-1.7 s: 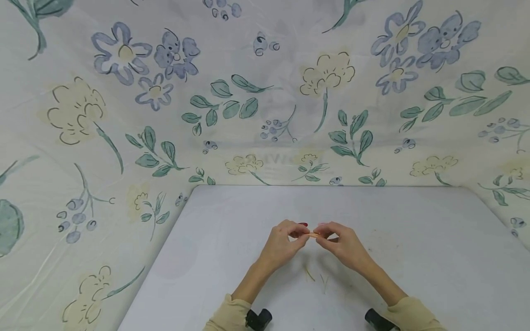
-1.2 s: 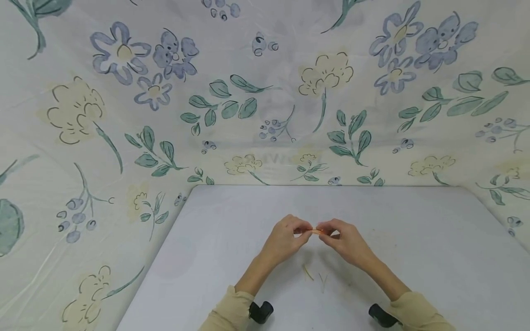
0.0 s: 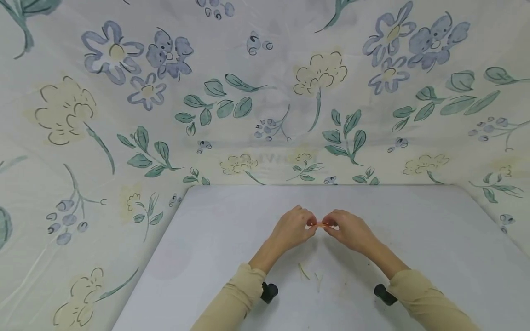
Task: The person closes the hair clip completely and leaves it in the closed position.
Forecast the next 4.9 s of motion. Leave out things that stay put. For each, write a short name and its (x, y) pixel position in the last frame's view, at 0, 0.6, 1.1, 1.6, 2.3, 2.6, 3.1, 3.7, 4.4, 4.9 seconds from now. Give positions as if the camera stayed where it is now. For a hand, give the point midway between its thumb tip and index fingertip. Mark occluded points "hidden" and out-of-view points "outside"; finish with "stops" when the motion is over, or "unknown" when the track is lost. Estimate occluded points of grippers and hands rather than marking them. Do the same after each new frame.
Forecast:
left hand: (301, 224) (303, 225) (301, 227) (302, 228) (302, 228) (302, 227) (301, 228) (300, 229) (299, 229) (291, 235)
right hand: (310, 227) (311, 227) (311, 229) (311, 230) (310, 229) (310, 229) (311, 229) (312, 229) (310, 232) (309, 239)

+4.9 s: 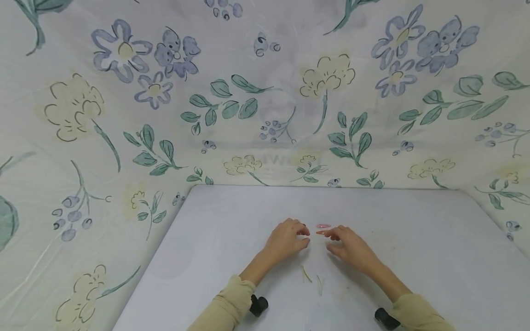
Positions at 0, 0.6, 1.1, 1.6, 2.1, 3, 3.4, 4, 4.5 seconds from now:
yellow snap hair clip: (306, 274) (306, 274) (306, 274) (306, 274) (308, 275) (311, 270) (309, 264) (310, 246) (310, 241)
left hand: (295, 236) (291, 245) (291, 257) (289, 265) (287, 267) (286, 265) (288, 259) (288, 244) (289, 239)
right hand: (313, 241) (308, 250) (301, 262) (297, 273) (298, 276) (298, 272) (298, 266) (298, 248) (299, 241)

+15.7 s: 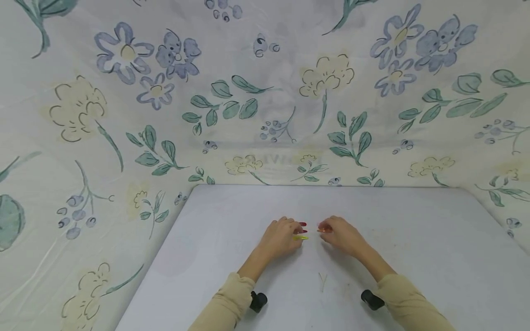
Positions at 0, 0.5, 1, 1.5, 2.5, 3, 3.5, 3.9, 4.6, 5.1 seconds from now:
white snap hair clip: (322, 281) (322, 281) (322, 281) (322, 281) (322, 281) (322, 280) (321, 274) (319, 262) (314, 244) (312, 235)
left hand: (287, 235) (289, 240) (291, 247) (298, 258) (304, 274) (302, 274) (299, 272) (298, 263) (295, 243) (293, 234)
right hand: (306, 232) (310, 238) (312, 246) (313, 258) (315, 277) (315, 276) (314, 269) (310, 259) (303, 244) (301, 233)

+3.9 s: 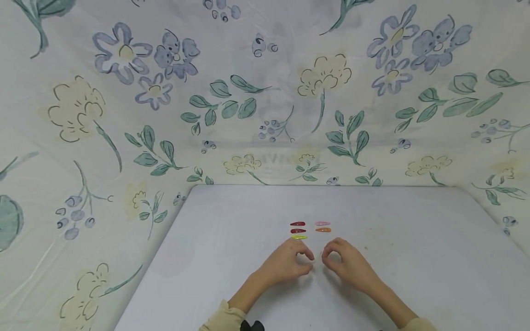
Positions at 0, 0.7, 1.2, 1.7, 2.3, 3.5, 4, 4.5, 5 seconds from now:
white snap hair clip: (318, 260) (312, 243) (311, 234) (312, 231) (312, 228) (310, 224) (308, 228) stops
left hand: (297, 262) (294, 242) (292, 233) (292, 230) stops
right hand: (309, 258) (302, 243) (300, 232) (301, 230) stops

